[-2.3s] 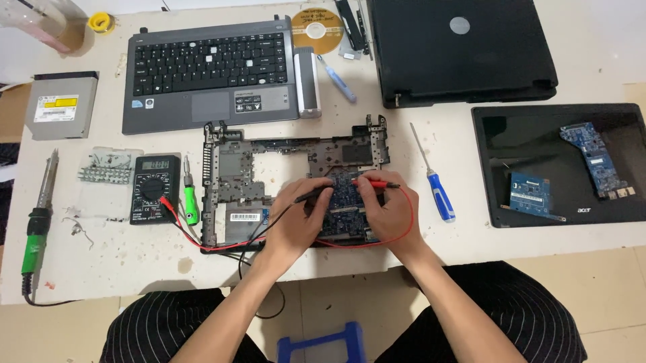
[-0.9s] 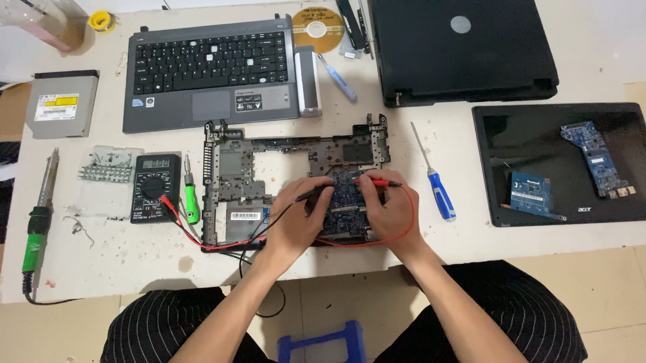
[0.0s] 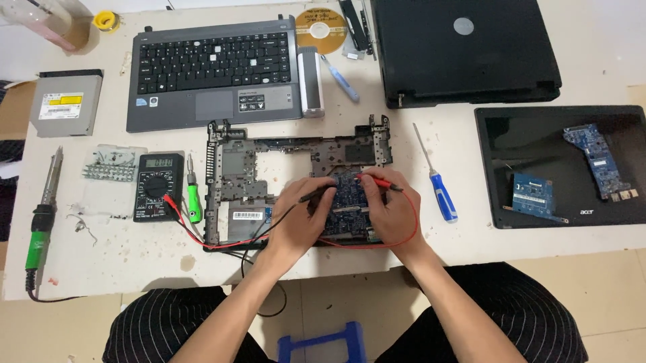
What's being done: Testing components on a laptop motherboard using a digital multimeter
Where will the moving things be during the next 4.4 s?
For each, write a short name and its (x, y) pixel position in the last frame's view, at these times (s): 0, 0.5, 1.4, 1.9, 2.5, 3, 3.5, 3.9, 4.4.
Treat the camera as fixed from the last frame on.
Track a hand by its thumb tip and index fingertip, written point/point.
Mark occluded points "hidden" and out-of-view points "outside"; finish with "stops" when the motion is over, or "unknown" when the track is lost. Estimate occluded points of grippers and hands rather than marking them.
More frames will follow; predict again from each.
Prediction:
red multimeter probe: (381, 183) (353, 190) (327, 171) (331, 170) (332, 181) (373, 191) (371, 191) (380, 181) (373, 179)
black multimeter probe: (315, 193) (325, 207) (298, 192) (301, 192) (301, 202) (325, 210) (316, 193) (312, 186) (311, 183)
left hand: (332, 187)/(335, 180) (340, 194)/(346, 186) (312, 183)/(323, 184) (317, 183)/(327, 183) (319, 194)/(328, 192) (338, 205)/(344, 202) (332, 188)/(335, 184) (331, 182)/(332, 179) (334, 185)/(329, 186)
right hand: (366, 176)/(366, 174) (336, 194)/(341, 186) unknown

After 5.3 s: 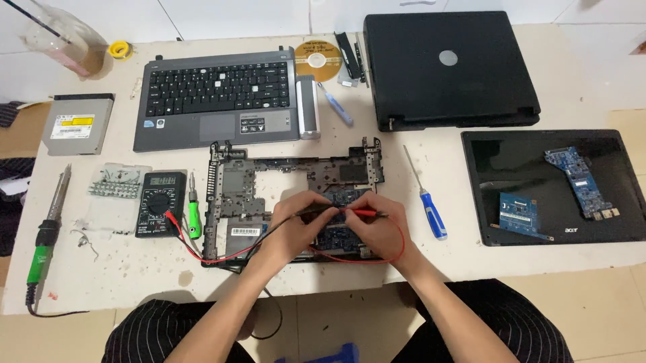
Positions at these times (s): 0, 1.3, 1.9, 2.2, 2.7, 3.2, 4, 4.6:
left hand: (331, 207)/(332, 203) (316, 201)/(326, 212) (316, 199)/(324, 215) (316, 201)/(324, 215) (315, 201)/(325, 211) stops

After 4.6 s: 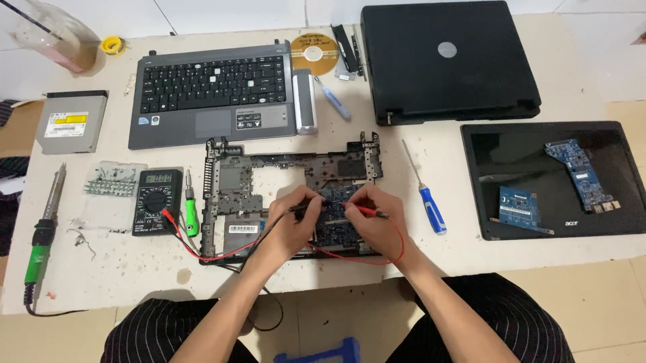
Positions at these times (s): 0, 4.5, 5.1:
red multimeter probe: (364, 210) (328, 206) (328, 207)
black multimeter probe: (303, 206) (303, 221) (305, 226)
left hand: (315, 197)/(325, 205) (319, 209)/(321, 207) (324, 211)/(326, 210)
right hand: (348, 204)/(347, 208) (450, 312)/(437, 296) (384, 207)/(376, 188)

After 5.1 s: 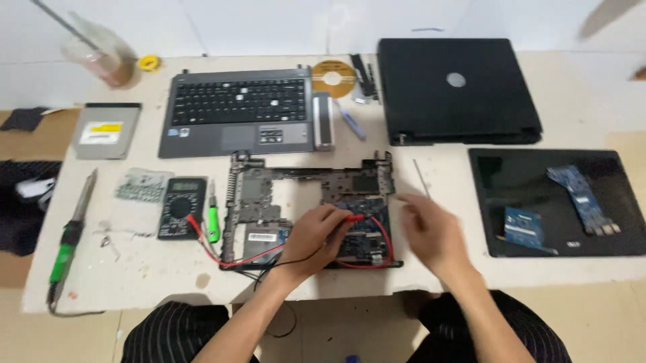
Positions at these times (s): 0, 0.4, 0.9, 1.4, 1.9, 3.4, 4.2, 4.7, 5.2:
red multimeter probe: (354, 218) (360, 221) (376, 220) (383, 212) stops
black multimeter probe: (332, 235) (335, 234) (329, 219) (327, 212) (323, 209) (318, 203) stops
left hand: (350, 222)/(352, 221) (349, 226)/(350, 223) (340, 211)/(348, 201) (342, 209)/(343, 205) (340, 207)/(341, 207) (330, 202)/(334, 204) stops
right hand: (407, 219)/(399, 201) (346, 235)/(346, 218) (364, 217)/(363, 212) (369, 211)/(365, 212) (370, 209)/(360, 204) (369, 209)/(360, 204) (371, 204)/(363, 201) (371, 204)/(364, 202) (366, 204)/(363, 199)

